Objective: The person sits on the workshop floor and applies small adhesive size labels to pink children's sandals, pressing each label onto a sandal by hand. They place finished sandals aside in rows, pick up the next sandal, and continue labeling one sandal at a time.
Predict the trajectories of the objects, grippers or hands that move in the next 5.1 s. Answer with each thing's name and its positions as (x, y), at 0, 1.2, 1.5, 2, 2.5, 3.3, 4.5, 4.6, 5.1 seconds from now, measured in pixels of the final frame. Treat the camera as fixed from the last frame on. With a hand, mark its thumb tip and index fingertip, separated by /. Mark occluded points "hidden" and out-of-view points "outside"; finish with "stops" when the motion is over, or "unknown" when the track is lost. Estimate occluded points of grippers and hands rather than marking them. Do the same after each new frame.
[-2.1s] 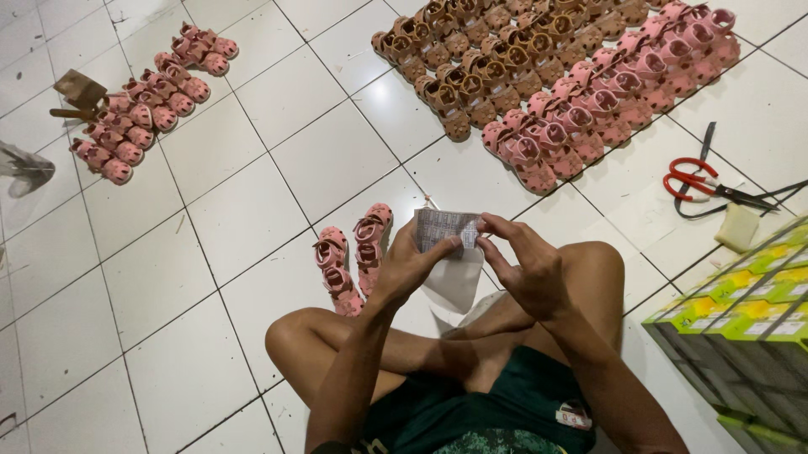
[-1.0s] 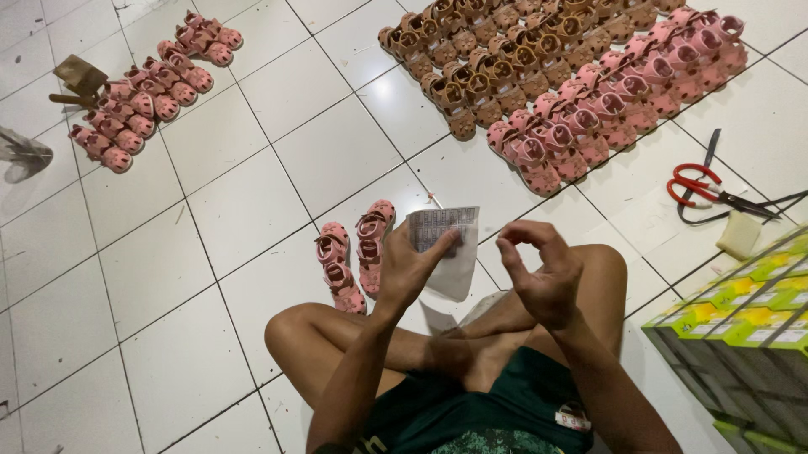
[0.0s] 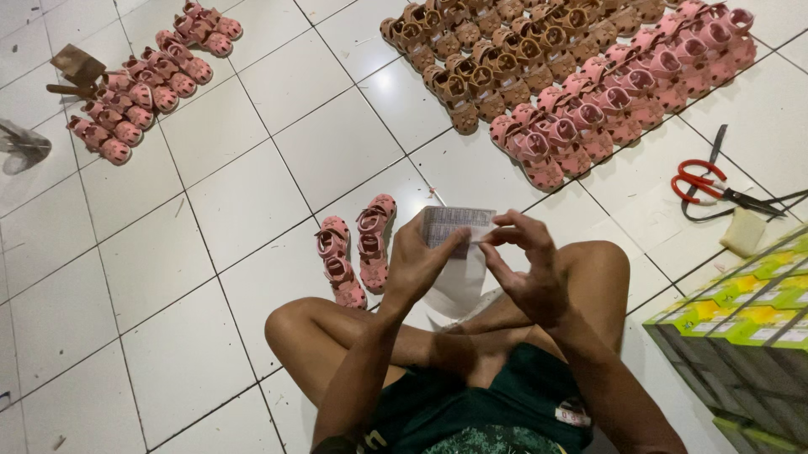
sheet of size labels: (458, 255) (442, 289) (442, 289) (442, 289) (442, 289) hidden hidden hidden hidden
pink child's sandal: (374, 262) hidden hidden (428, 261) (435, 252) (429, 250) (433, 244) stops
small white size label: hidden (460, 237) (455, 239) hidden hidden (461, 258) hidden hidden hidden
small white size label: (481, 236) (468, 258) (462, 260) hidden hidden (475, 282) hidden hidden hidden
left hand: (467, 230)/(456, 224) (376, 254)/(350, 241) (381, 254)/(368, 244) (427, 279)/(431, 268) (428, 255)/(419, 232) (444, 272)/(414, 234) (425, 268)/(413, 230) stops
right hand: (485, 249)/(517, 209) (486, 243)/(477, 229) (479, 244)/(471, 233) (455, 286)/(446, 284) (453, 292)/(444, 271) (476, 258)/(481, 244) (453, 252)/(468, 248) stops

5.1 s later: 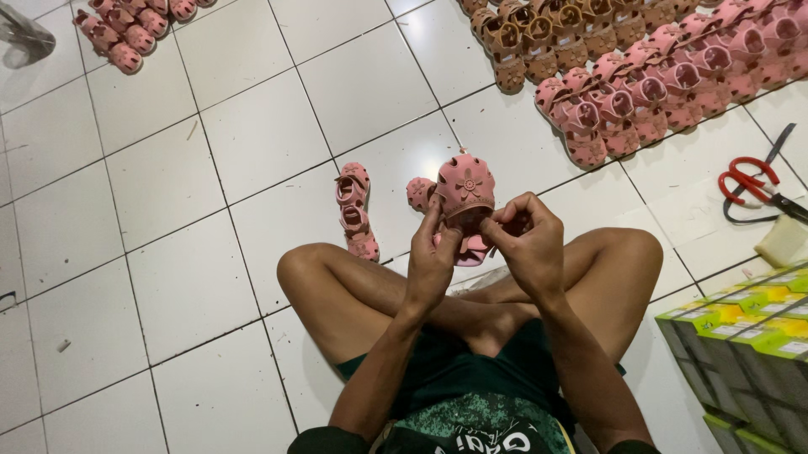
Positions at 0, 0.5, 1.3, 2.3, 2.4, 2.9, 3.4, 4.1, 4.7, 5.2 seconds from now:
pink child's sandal: (467, 208) (467, 208) (465, 207) (463, 210) (463, 210) (459, 206) (465, 205) (456, 203) (487, 197) (550, 122)
small white size label: hidden hidden hidden hidden hidden hidden hidden (457, 214) (479, 216) hidden
left hand: (455, 227)/(447, 190) (456, 229)/(444, 191) (457, 223)/(442, 192) (458, 227)/(444, 193) (458, 226)/(444, 194) (457, 221)/(452, 192) (462, 229)/(443, 187) (426, 203)/(456, 199) (459, 202)/(476, 201) (513, 125)/(525, 138)
right hand: (485, 220)/(503, 219) (486, 219)/(504, 218) (483, 220)/(501, 219) (482, 221)/(498, 223) (482, 220)/(498, 222) (485, 213)/(504, 220) (490, 215)/(510, 207) (497, 213)/(498, 196) (535, 224)/(540, 211) (563, 219)/(559, 212)

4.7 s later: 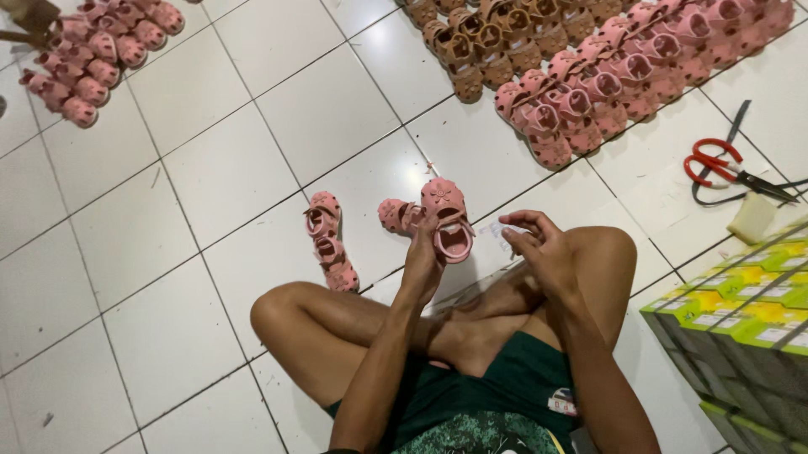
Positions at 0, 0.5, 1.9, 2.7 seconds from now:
pink child's sandal: (447, 219) (506, 130) (490, 130) (490, 130)
pink child's sandal: (400, 217) (400, 217) (432, 214) (443, 226)
left hand: (429, 219)/(446, 215) (476, 132)/(489, 143) (413, 225)/(412, 213) (431, 239)/(438, 216)
right hand: (505, 232)/(510, 218) (535, 221)/(531, 214) (506, 220)/(504, 207) (468, 239)/(471, 210)

